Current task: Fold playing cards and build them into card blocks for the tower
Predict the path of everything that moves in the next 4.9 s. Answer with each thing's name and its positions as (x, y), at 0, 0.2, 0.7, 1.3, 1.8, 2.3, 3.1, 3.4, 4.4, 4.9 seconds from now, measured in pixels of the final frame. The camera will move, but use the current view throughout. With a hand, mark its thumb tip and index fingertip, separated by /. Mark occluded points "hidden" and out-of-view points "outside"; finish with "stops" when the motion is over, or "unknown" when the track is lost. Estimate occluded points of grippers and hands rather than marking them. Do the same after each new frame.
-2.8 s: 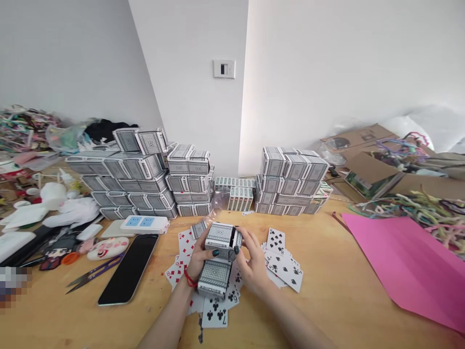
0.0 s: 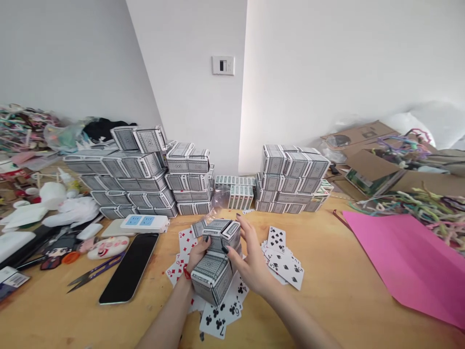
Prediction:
folded grey-backed playing card: (232, 233) (232, 237) (235, 245) (233, 244) (233, 243) (233, 244) (235, 247) (235, 247) (241, 241) (242, 242)
left hand: (211, 237)/(216, 233) (215, 241)/(219, 228) (222, 250)/(225, 225) (221, 247)/(223, 226) (220, 245)/(223, 227) (221, 247)/(224, 229) (219, 244)/(224, 227) (219, 245)/(223, 225) unknown
right hand: (230, 248)/(235, 221) (234, 246)/(228, 241) (241, 249)/(238, 254) (240, 250)/(235, 251) (242, 250)/(234, 247) (239, 247)/(236, 255) (240, 250)/(239, 263) (241, 252)/(240, 264) (245, 246)/(244, 231) (251, 235)/(244, 250)

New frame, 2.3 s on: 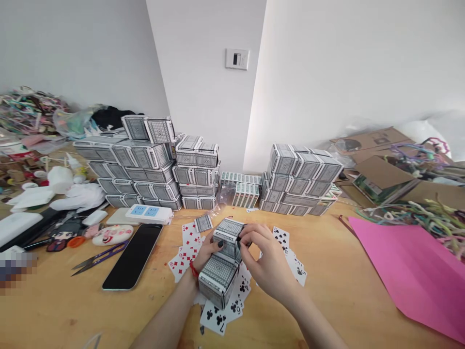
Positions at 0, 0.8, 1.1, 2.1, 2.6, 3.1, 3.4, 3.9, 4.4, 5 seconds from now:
right hand: (246, 245)/(243, 253) (247, 248)/(246, 260) (247, 250)/(246, 262) (251, 244)/(250, 229) (258, 233)/(250, 248) (256, 237)/(247, 246) (254, 237)/(246, 245) (255, 239)/(248, 248) (255, 231)/(246, 229) (246, 253)/(241, 251)

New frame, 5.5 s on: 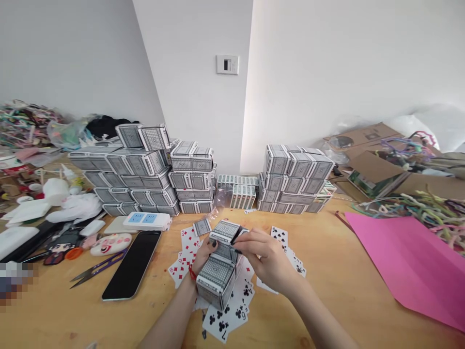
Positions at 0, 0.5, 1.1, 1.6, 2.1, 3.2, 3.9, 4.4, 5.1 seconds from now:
folded grey-backed playing card: (238, 239) (239, 241) (244, 245) (246, 243) (246, 242) (246, 245) (247, 247) (247, 245) (240, 236)
right hand: (244, 247)/(230, 252) (244, 248)/(238, 248) (241, 257)/(245, 241) (241, 255)/(245, 243) (241, 253)/(246, 241) (239, 257)/(245, 245) (239, 260)/(247, 248) (238, 260)/(246, 246) (239, 243)/(241, 231)

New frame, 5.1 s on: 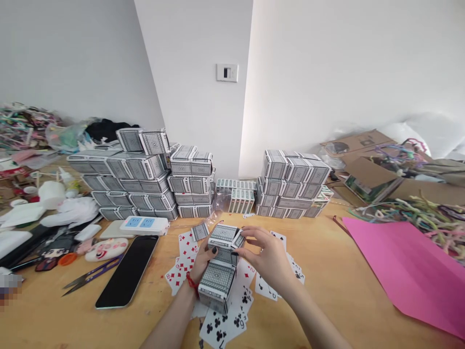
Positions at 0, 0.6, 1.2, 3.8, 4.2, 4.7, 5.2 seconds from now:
L-shaped block of folded playing cards: (219, 267) (219, 267) (219, 268) (226, 247) (229, 253) (230, 253) (220, 239)
right hand: (237, 249)/(240, 236) (238, 249)/(237, 238) (241, 256)/(234, 244) (248, 230)/(236, 243) (249, 237)/(241, 240) (246, 239)/(240, 236) (232, 262)/(231, 238)

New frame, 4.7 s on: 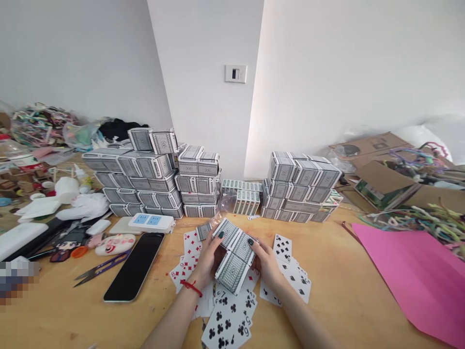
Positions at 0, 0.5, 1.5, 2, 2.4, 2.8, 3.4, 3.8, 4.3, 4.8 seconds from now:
L-shaped block of folded playing cards: (234, 254) (225, 240) (237, 236) (236, 238) (236, 242) (241, 240) (239, 246) (233, 245) (234, 244) (230, 248)
left hand: (224, 236)/(225, 228) (213, 230)/(217, 230) (219, 237)/(217, 223) (222, 237)/(220, 230) (223, 242)/(227, 236) (228, 242)/(231, 234) (233, 244)/(230, 231) (218, 234)/(221, 227) (220, 237)/(218, 236) (217, 238)/(211, 219)
right hand: (251, 241)/(245, 238) (237, 264)/(236, 239) (254, 248)/(255, 230) (257, 241)/(255, 231) (258, 239)/(252, 237) (260, 238)/(256, 229) (247, 249)/(251, 229) (241, 253)/(239, 245) (244, 248)/(236, 240) (258, 241)/(251, 230)

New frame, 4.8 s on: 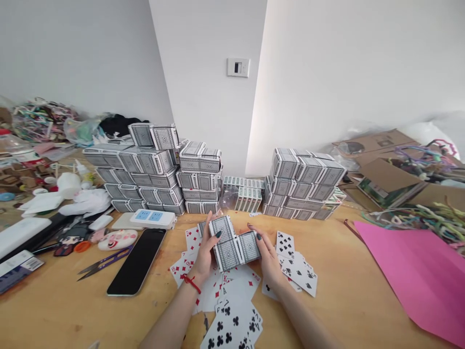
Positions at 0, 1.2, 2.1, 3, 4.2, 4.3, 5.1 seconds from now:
L-shaped block of folded playing cards: (231, 245) (232, 248) (243, 252) (239, 238) (237, 238) (237, 232) (236, 220)
right hand: (260, 238)/(253, 228) (261, 240)/(256, 228) (253, 242)/(260, 226) (264, 236)/(265, 228) (241, 258)/(249, 234) (241, 253)/(248, 230) (240, 239)/(247, 220)

